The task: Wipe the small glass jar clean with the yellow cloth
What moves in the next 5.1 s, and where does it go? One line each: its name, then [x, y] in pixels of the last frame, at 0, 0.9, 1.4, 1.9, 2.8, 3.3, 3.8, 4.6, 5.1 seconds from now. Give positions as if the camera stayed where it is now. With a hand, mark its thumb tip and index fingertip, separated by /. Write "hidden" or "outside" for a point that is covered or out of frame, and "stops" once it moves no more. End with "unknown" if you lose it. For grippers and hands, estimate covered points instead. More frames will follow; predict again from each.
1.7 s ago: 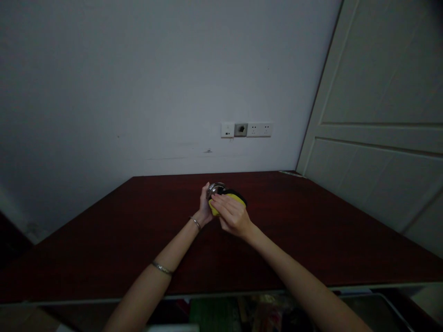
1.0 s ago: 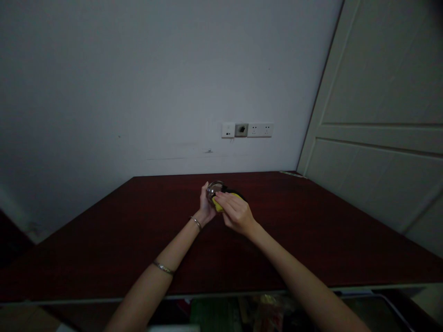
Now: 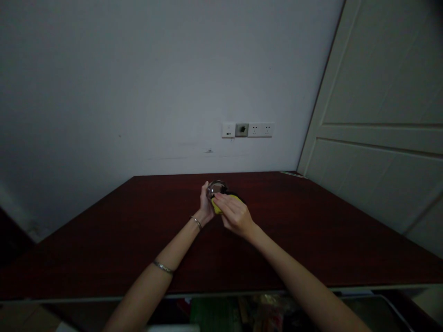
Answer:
yellow and black cloth: [226, 201] [229, 195] [229, 200] [228, 201] [226, 197] [229, 199] [237, 190] [221, 204] [237, 195]
left hand: [208, 182]/[219, 189] [215, 188]/[228, 199] [213, 186]/[224, 195] [212, 184]/[221, 191] [208, 184]/[222, 193] [209, 183]/[221, 190] [205, 183]/[224, 195] [204, 178]/[217, 185] [225, 210]/[223, 187]
right hand: [225, 210]/[213, 200] [231, 204]/[219, 192] [227, 208]/[215, 198] [224, 211]/[211, 200] [229, 205]/[219, 194] [228, 207]/[217, 196] [240, 196]/[231, 184] [222, 207]/[215, 202] [236, 184]/[236, 179]

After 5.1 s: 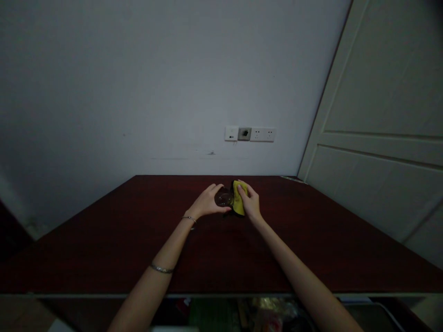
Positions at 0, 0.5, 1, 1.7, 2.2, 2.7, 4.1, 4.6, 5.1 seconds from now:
small round glass jar: [224, 196] [232, 204] [234, 202] [232, 200] [234, 201] [231, 198] [237, 197] [238, 200] [231, 196]
yellow and black cloth: [239, 197] [241, 202] [245, 200] [240, 206] [244, 205] [241, 201] [247, 198] [248, 203] [240, 204]
left hand: [227, 211]/[226, 189] [233, 220]/[235, 189] [233, 218]/[234, 187] [236, 212]/[223, 185] [237, 211]/[234, 193] [236, 206]/[228, 196] [243, 208]/[232, 189] [242, 210]/[233, 194] [235, 205]/[223, 188]
right hand: [239, 186]/[238, 181] [237, 186]/[231, 191] [238, 185]/[232, 188] [237, 190]/[235, 192] [236, 191]/[232, 194] [239, 190]/[236, 191] [243, 188]/[239, 189] [242, 189]/[236, 193] [241, 189]/[235, 191]

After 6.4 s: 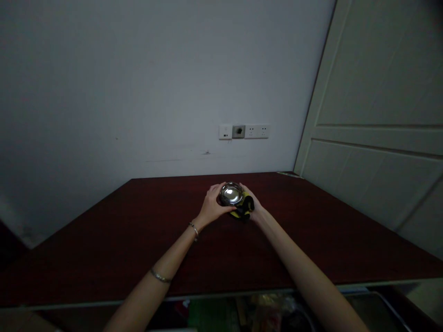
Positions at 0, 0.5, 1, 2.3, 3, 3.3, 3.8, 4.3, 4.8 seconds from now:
small round glass jar: [231, 195] [233, 196] [232, 196] [216, 183] [232, 191] [256, 189] [283, 194] [282, 198] [280, 199]
yellow and black cloth: [244, 207] [242, 208] [241, 209] [232, 212] [228, 210] stops
left hand: [236, 209]/[228, 184] [234, 210]/[229, 184] [234, 209]/[227, 185] [223, 191]/[216, 179] [235, 200]/[233, 190] [260, 199]/[255, 187] [290, 203]/[282, 191] [286, 207]/[275, 194] [286, 209]/[274, 195]

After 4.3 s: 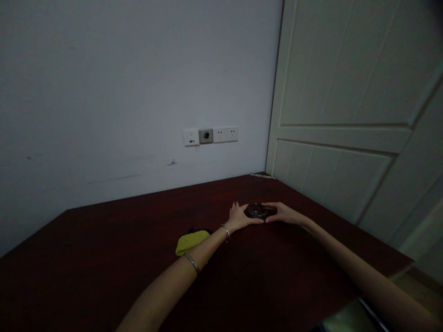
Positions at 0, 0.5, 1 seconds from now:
left hand: [262, 223]/[250, 206] [262, 225]/[249, 206] [254, 218]/[236, 198]
right hand: [266, 222]/[257, 206] [265, 223]/[257, 205] [268, 215]/[260, 197]

